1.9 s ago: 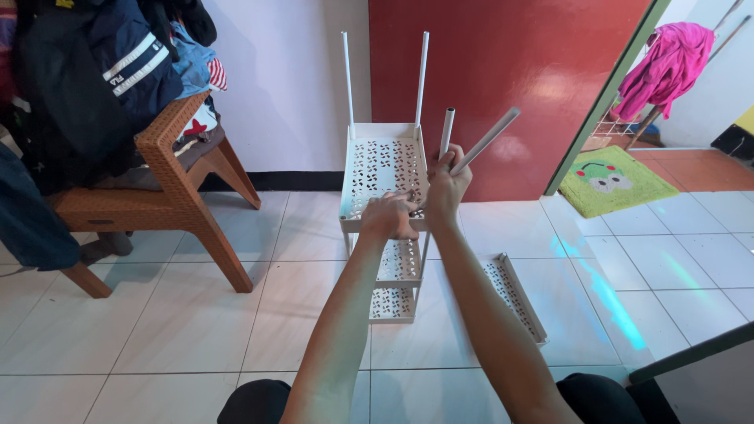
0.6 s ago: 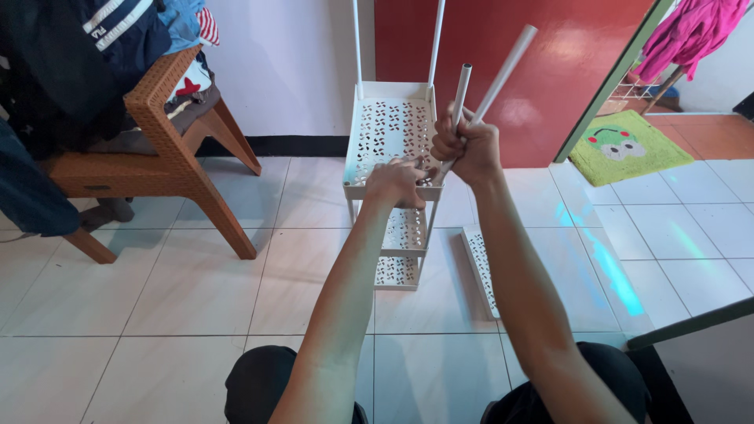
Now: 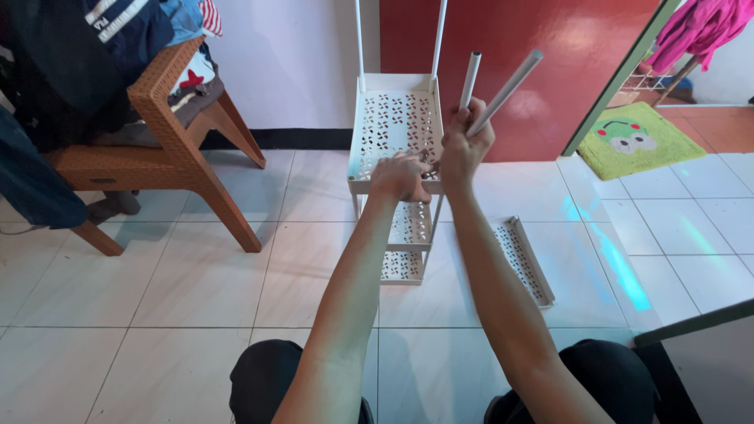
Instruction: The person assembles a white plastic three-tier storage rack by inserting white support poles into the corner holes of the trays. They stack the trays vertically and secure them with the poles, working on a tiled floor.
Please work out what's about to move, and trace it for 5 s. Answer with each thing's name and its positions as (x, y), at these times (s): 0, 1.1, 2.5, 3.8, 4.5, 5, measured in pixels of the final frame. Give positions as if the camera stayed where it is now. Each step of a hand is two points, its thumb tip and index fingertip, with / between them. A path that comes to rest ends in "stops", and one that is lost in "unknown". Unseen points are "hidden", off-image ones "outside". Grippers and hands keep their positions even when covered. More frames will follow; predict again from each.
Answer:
white support pole: (500, 99) (501, 98) (518, 84) (531, 160) (529, 137) (505, 291)
white support pole: (463, 104) (473, 102) (483, 116) (523, 159) (517, 145) (501, 278)
left hand: (426, 202)/(429, 171) (444, 196)/(429, 173) (448, 203)/(428, 178) (495, 198)/(479, 197) (493, 167)/(476, 177) (433, 167)/(422, 162)
right hand: (462, 102)/(452, 106) (476, 101)/(465, 98) (497, 109)/(485, 99) (527, 148)/(523, 132) (512, 182)/(500, 176) (500, 294)/(501, 289)

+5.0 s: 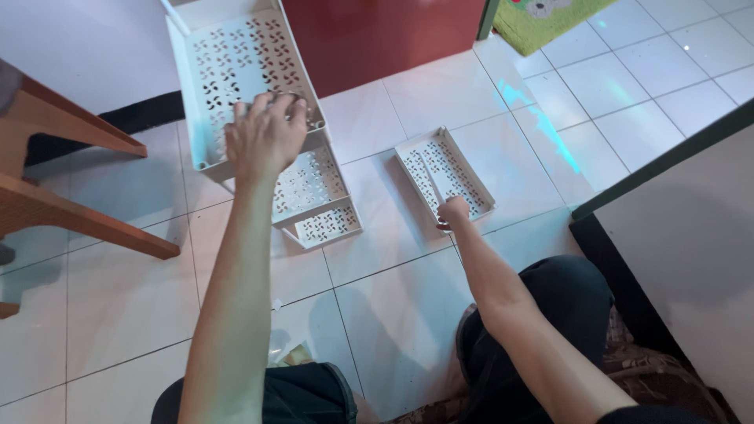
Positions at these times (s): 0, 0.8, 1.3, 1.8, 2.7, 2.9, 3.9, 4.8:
white tiered storage rack: (289, 165) (289, 165) (288, 165) (304, 179) (276, 186) (259, 182) stops
white perforated tray: (242, 77) (242, 77) (247, 79) (275, 103) (238, 112) (220, 107) stops
white support pole: (443, 206) (433, 198) (416, 192) (411, 212) (411, 212) hidden hidden hidden
white support pole: (436, 194) (428, 198) (413, 193) (407, 212) (407, 212) hidden hidden hidden
white support pole: outside outside outside outside outside (332, 13) stops
left hand: (302, 103)/(291, 99) (297, 105)/(288, 102) (305, 113)/(294, 106) (284, 140)/(279, 135) (264, 174)/(272, 137) (339, 157)/(322, 108) (354, 132)/(331, 119) (345, 120)/(330, 103)
right hand: (439, 211)/(439, 205) (447, 215)/(449, 206) (413, 188)/(418, 178) (351, 89)/(365, 41) (345, 84)/(357, 59) (331, 41)/(323, 53) (316, 93)/(328, 84) (329, 102)/(339, 86)

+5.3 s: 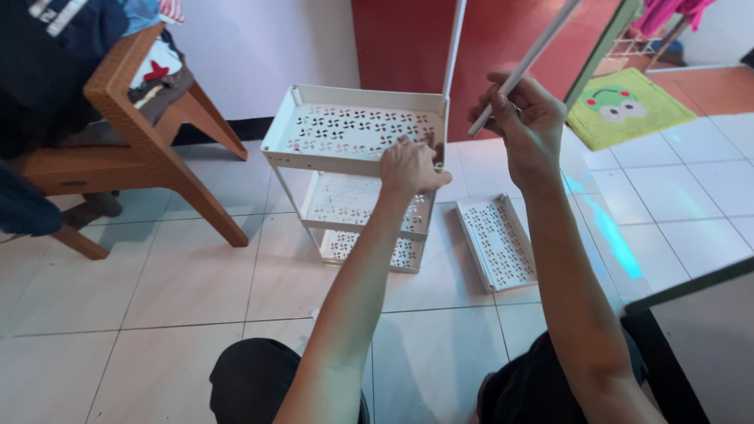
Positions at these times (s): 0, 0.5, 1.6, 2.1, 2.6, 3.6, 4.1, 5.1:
white tiered storage rack: (363, 192) (358, 187) (368, 164) (356, 173) stops
white perforated tray: (357, 127) (353, 120) (374, 93) (347, 102) stops
white support pole: (527, 62) (511, 85) (448, 63) (407, 66) (394, 65) (438, 41) (490, 105) (466, 99)
white support pole: (454, 49) (454, 49) (454, 49) (392, 67) (374, 66) (395, 58) (444, 101) (467, 87)
left hand: (441, 178)/(428, 171) (417, 185)/(413, 167) (412, 164)/(406, 151) (394, 151)/(388, 149) (384, 154)/(379, 149) (398, 160)/(389, 152) (400, 159)/(391, 150) (435, 118)/(440, 112)
right hand: (494, 101)/(490, 86) (489, 119)/(484, 107) (429, 121)/(435, 113) (391, 105)/(402, 107) (379, 105)/(392, 105) (410, 70)/(400, 72) (465, 137)/(455, 141) (481, 141)/(487, 113)

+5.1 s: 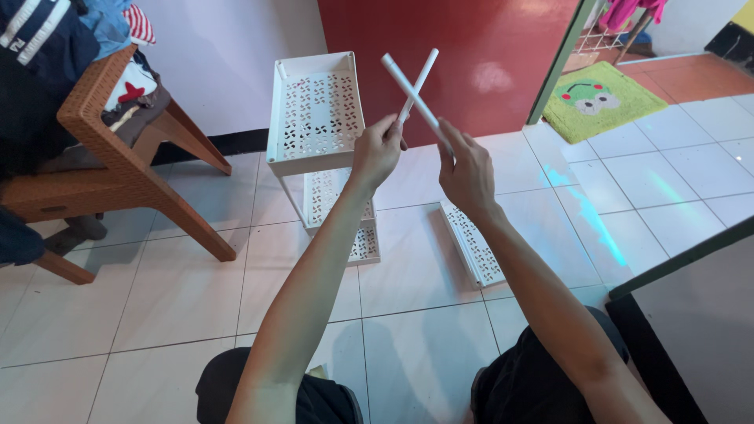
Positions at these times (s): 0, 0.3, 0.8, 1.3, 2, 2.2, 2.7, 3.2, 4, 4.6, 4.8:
white tiered storage rack: (330, 179) (330, 179) (330, 179) (330, 179) (330, 179) (330, 179) (335, 193) (374, 193) (381, 194) (384, 202) (382, 204)
white perforated tray: (316, 112) (316, 112) (316, 112) (316, 112) (316, 112) (316, 112) (319, 120) (367, 115) (375, 110) (376, 117) (377, 121)
white support pole: (417, 102) (442, 98) (437, 114) (474, 256) (474, 260) (474, 259) (468, 260) (468, 260) (468, 260) (468, 260) hidden
white support pole: (413, 92) (411, 92) (449, 105) (480, 257) (479, 260) (480, 258) (473, 259) (473, 259) (473, 259) (473, 259) hidden
left hand: (400, 122)/(406, 117) (402, 128)/(405, 132) (407, 133)/(397, 137) (356, 142)/(343, 146) (358, 142)/(345, 152) (360, 142)/(346, 152) (377, 150)/(361, 154) (364, 166)/(347, 161) (384, 178)/(385, 158) (384, 181)/(385, 161) (366, 167)/(332, 138)
right hand: (444, 142)/(447, 115) (444, 144)/(444, 136) (451, 156)/(455, 148) (484, 262)/(485, 258) (483, 274)/(485, 264) (479, 270)/(486, 268) (379, 167)/(374, 172) (418, 163)/(407, 166) (420, 172)/(410, 174) (416, 178)/(408, 175) (422, 174)/(409, 174)

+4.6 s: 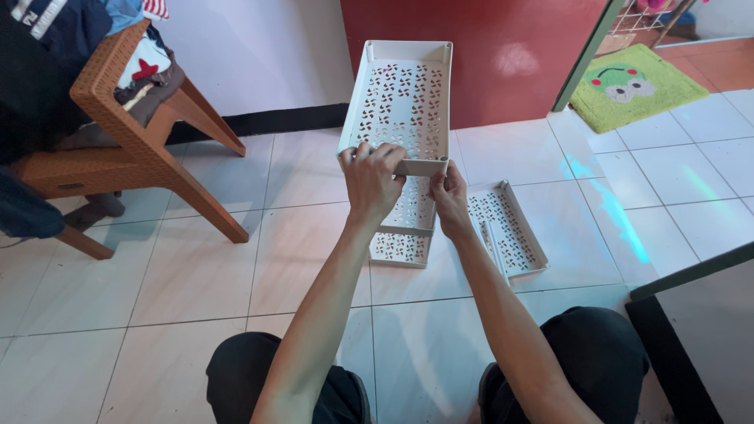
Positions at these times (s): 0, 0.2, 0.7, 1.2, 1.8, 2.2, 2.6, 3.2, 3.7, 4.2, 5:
white tiered storage rack: (403, 194) (401, 195) (391, 194) (389, 205) (393, 207) (392, 207) (397, 208) (384, 205) (395, 198) (400, 197) (396, 177)
left hand: (405, 173)/(408, 152) (388, 158)/(353, 126) (355, 165)/(379, 182) (365, 170)/(381, 186) (347, 156)/(364, 172) (346, 152)/(361, 169) (355, 152)/(365, 165) (339, 150)/(354, 169) (372, 177)/(381, 201) (365, 177)/(384, 210) (401, 180)/(404, 172)
right hand: (439, 170)/(429, 166) (445, 167)/(431, 166) (463, 149)/(447, 156) (475, 152)/(459, 159) (461, 148)/(452, 158) (460, 144)/(449, 156) (457, 147)/(450, 156) (444, 150)/(434, 158) (468, 147)/(451, 163) (471, 149)/(456, 160) (424, 166)/(422, 167)

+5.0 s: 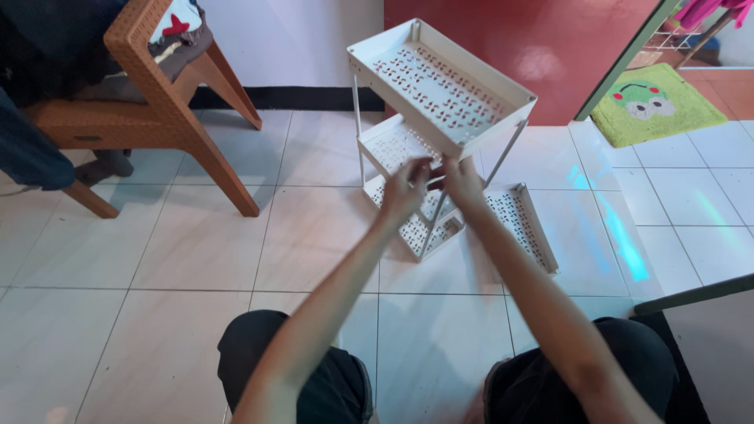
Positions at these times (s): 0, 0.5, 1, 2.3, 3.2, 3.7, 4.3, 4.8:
white tiered storage rack: (422, 165) (415, 175) (423, 166) (412, 186) (420, 190) (429, 187) (430, 188) (435, 200)
white perforated tray: (439, 87) (434, 98) (432, 80) (417, 91) (420, 88) (434, 94) (432, 96) (473, 78)
left hand: (426, 168)/(429, 160) (374, 118)/(380, 100) (400, 117)/(397, 121) (454, 170)/(450, 161) (469, 150)/(460, 143) (432, 139)/(417, 140) (446, 160)/(428, 162) (491, 112)/(476, 122)
right hand: (450, 156)/(446, 157) (482, 160)/(463, 175) (421, 152)/(432, 100) (464, 163)/(449, 159) (474, 158)/(452, 160) (490, 145)/(500, 148) (426, 179)/(427, 158) (446, 168)/(436, 161)

